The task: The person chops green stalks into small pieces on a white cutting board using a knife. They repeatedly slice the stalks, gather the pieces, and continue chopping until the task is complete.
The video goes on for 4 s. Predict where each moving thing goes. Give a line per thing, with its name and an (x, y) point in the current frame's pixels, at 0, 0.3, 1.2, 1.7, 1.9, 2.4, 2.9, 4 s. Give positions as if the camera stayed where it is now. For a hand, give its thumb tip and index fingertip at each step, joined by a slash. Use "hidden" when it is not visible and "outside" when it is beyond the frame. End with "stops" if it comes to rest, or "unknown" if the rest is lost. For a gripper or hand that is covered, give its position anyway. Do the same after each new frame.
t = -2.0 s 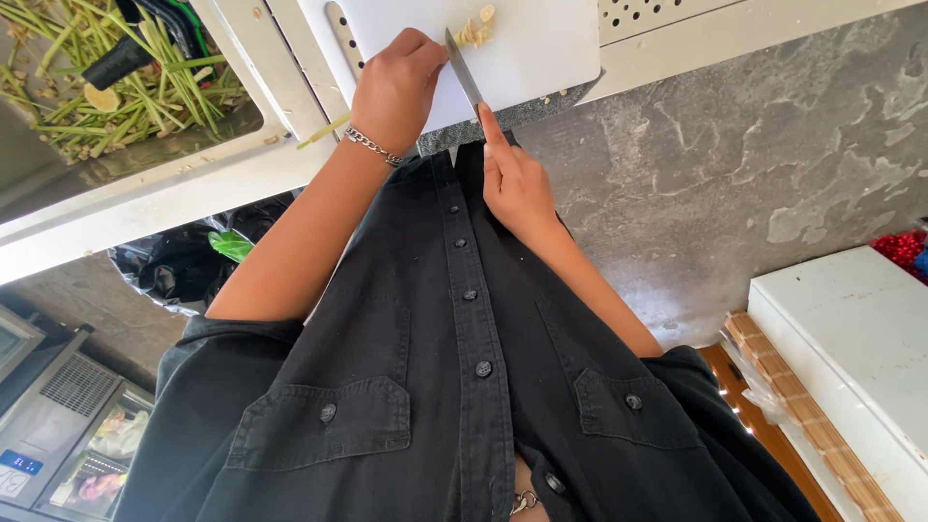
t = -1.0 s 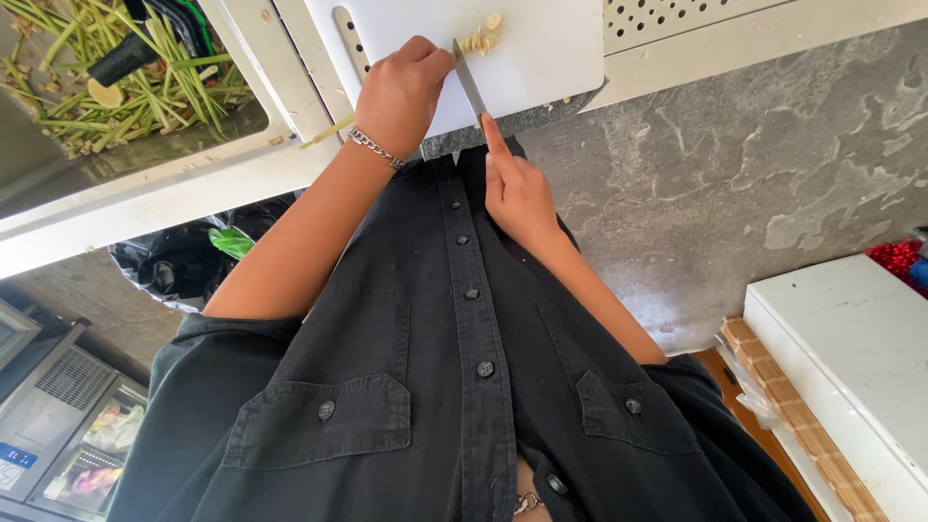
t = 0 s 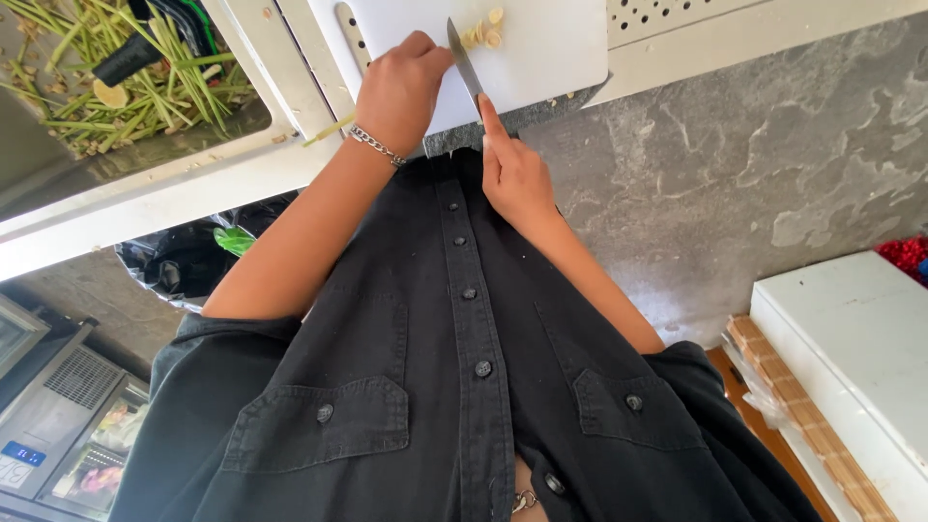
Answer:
black-handled kitchen knife: (474, 86) (468, 82) (466, 106) (460, 120) (456, 100) (454, 81) (506, 79) (484, 97)
thin green lemongrass stalk: (345, 123) (342, 118) (333, 125) (331, 117) (330, 116) (257, 24) hidden hidden
left hand: (429, 65)/(440, 66) (441, 58)/(434, 66) (423, 71)/(435, 70) (429, 72)/(424, 78) (430, 72)/(426, 77) (260, 60)/(274, 44) (428, 38)/(434, 1) (438, 43)/(449, 10)
right hand: (489, 142)/(482, 96) (485, 141)/(481, 94) (476, 163)/(473, 117) (469, 173)/(469, 130) (463, 156)/(463, 112) (460, 137)/(462, 91) (517, 122)/(514, 106) (489, 119)/(507, 75)

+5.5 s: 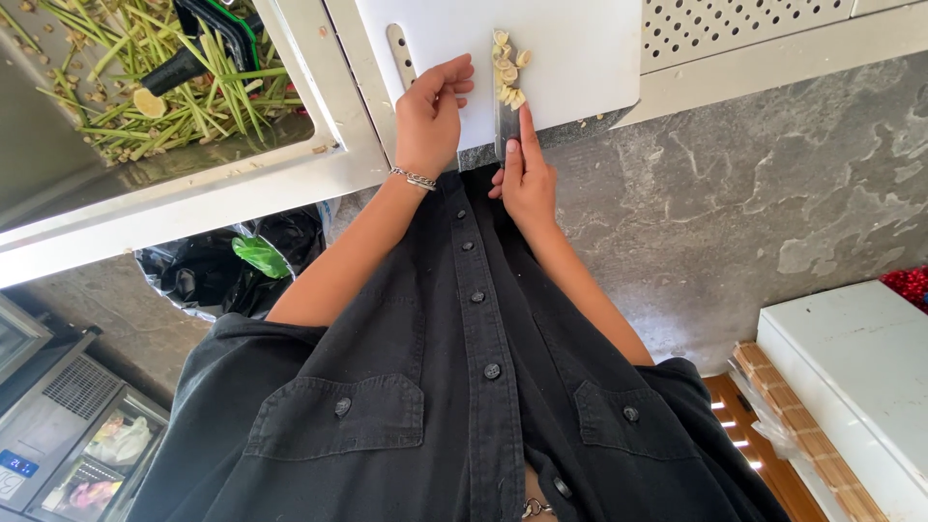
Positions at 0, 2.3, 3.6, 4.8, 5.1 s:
black-handled kitchen knife: (508, 120) outside (656, 42) (559, 87) (558, 84)
curved green lemongrass stalk: hidden hidden (518, 58) (488, 80) (484, 93)
pile of pale lemongrass slices: (508, 71) outside hidden hidden hidden
right hand: (512, 144)/(524, 106) (755, 11)/(756, 35) (630, 78)/(667, 19) (562, 155)/(567, 95) (562, 151)/(567, 95)

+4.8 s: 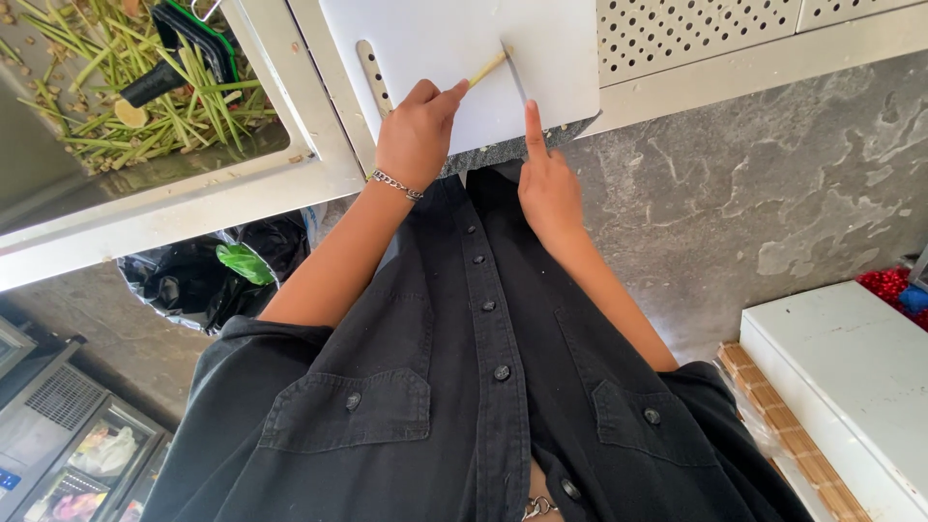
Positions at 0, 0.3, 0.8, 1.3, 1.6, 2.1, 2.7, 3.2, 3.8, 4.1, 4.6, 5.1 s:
black-handled kitchen knife: (525, 99) (524, 95) (518, 110) (498, 108) (509, 126) (516, 126) (508, 97) (509, 111) (502, 104) (502, 121) (495, 117) (488, 103)
curved green lemongrass stalk: (457, 91) (452, 105) (254, 102) (365, 88) (443, 101) (453, 98) (447, 108) (444, 106) (438, 110) (424, 120) (419, 123) (416, 126)
left hand: (446, 107)/(463, 82) (447, 108)/(461, 96) (246, 115)/(255, 100) (357, 96)/(364, 64) (422, 117)/(469, 71) (444, 102)/(487, 67) (446, 102)/(485, 68) (449, 96)/(476, 81) (447, 99)/(468, 91) (456, 90)/(472, 84) (448, 96)/(465, 87) (450, 94)/(462, 91)
right hand: (530, 162)/(532, 106) (530, 159)/(533, 106) (488, 169)/(502, 128) (481, 163)/(499, 122) (511, 185)/(514, 147) (527, 184)/(526, 145) (521, 167)/(515, 118) (519, 174)/(514, 130) (515, 170)/(510, 124) (515, 183)/(509, 139) (510, 178)/(505, 134) (502, 169)/(496, 122)

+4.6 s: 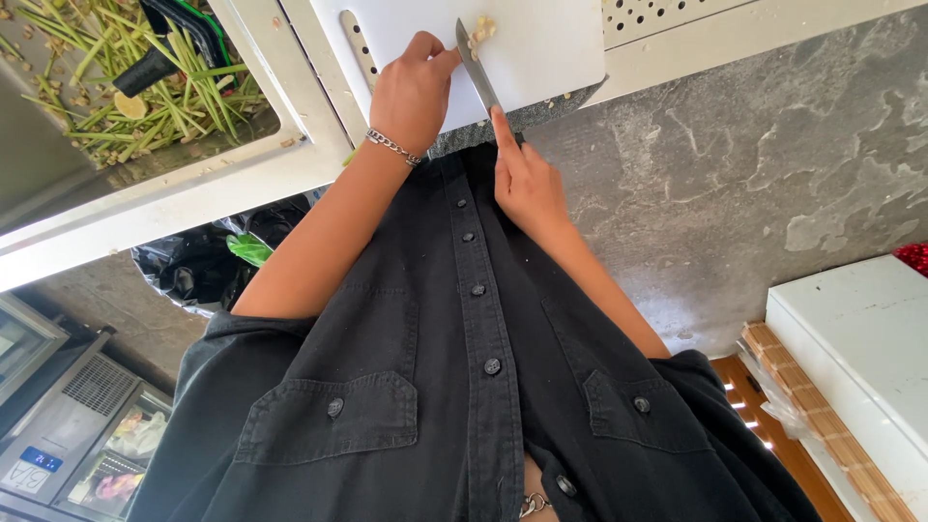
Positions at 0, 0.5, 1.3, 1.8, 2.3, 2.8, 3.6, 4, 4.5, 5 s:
black-handled kitchen knife: (486, 91) (478, 76) (467, 67) (463, 67) (451, 68) (453, 75) (447, 100) (441, 74) (454, 101) (502, 97)
curved green lemongrass stalk: (406, 101) (403, 104) (398, 89) (396, 91) (382, 101) (382, 98) (375, 95) (386, 84) (177, 40) hidden
left hand: (435, 70)/(453, 60) (436, 68)/(450, 64) (433, 62)/(444, 59) (430, 60)/(441, 61) (423, 69)/(432, 67) (414, 73)/(430, 60) (414, 68)/(413, 76) (401, 74)/(403, 80) (219, 61)/(208, 30) (448, 42)/(494, 4)
right hand: (505, 157)/(497, 109) (496, 148)/(488, 97) (482, 144)/(477, 93) (475, 138)/(469, 88) (465, 140)/(459, 91) (467, 146)/(461, 95) (463, 169)/(456, 121) (458, 143)/(452, 93) (471, 149)/(465, 110) (515, 131)/(502, 98)

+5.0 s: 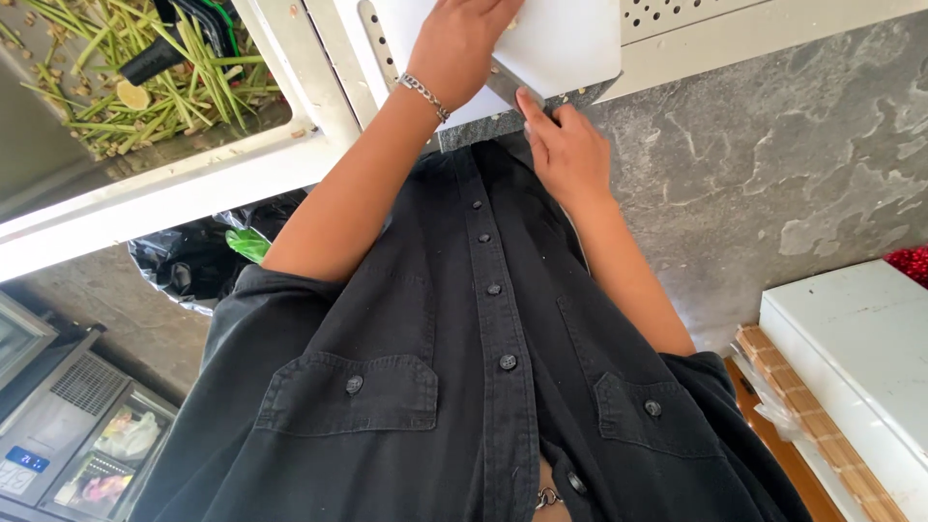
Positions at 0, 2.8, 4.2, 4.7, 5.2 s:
black-handled kitchen knife: (519, 93) hidden (529, 106) (509, 90) (490, 56)
left hand: (467, 38)/outside (517, 14)/outside (432, 92)/(457, 59) (432, 83)/(454, 54) (433, 84)/(452, 63)

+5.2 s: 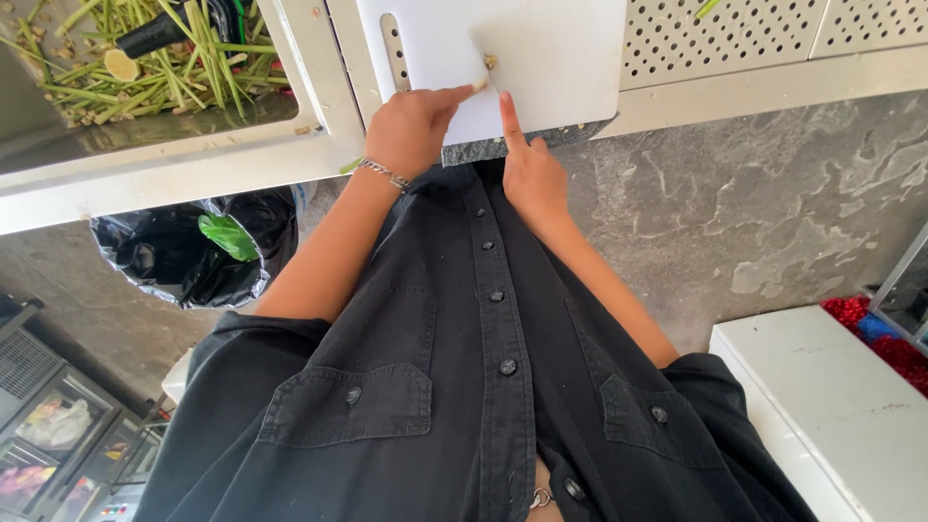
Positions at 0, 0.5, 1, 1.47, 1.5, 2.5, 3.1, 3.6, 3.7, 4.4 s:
black-handled kitchen knife: (500, 87) (488, 122) (545, 107) (531, 131) (531, 132) (524, 98) (522, 118) (516, 114) (517, 126) (510, 99)
green lemongrass stalk with pale base: (418, 123) (278, 79) (416, 99) (449, 111) (450, 112) (449, 121) (441, 122) stops
left hand: (447, 106)/(466, 89) (278, 88)/(273, 55) (437, 87)/(467, 58) (470, 99)/(502, 77) (469, 100)/(503, 77) (469, 102)/(507, 78) (473, 99)/(499, 84) (474, 98)/(498, 86) (473, 99)/(490, 93) (474, 95)/(491, 84)
right hand: (513, 153)/(503, 102) (460, 182)/(473, 133) (533, 164)/(548, 124) (537, 186)/(538, 145) (537, 187)/(537, 145) (530, 162)/(529, 116) (529, 177)/(528, 130) (522, 172)/(523, 126) (522, 184)/(522, 139) (517, 166)/(517, 118)

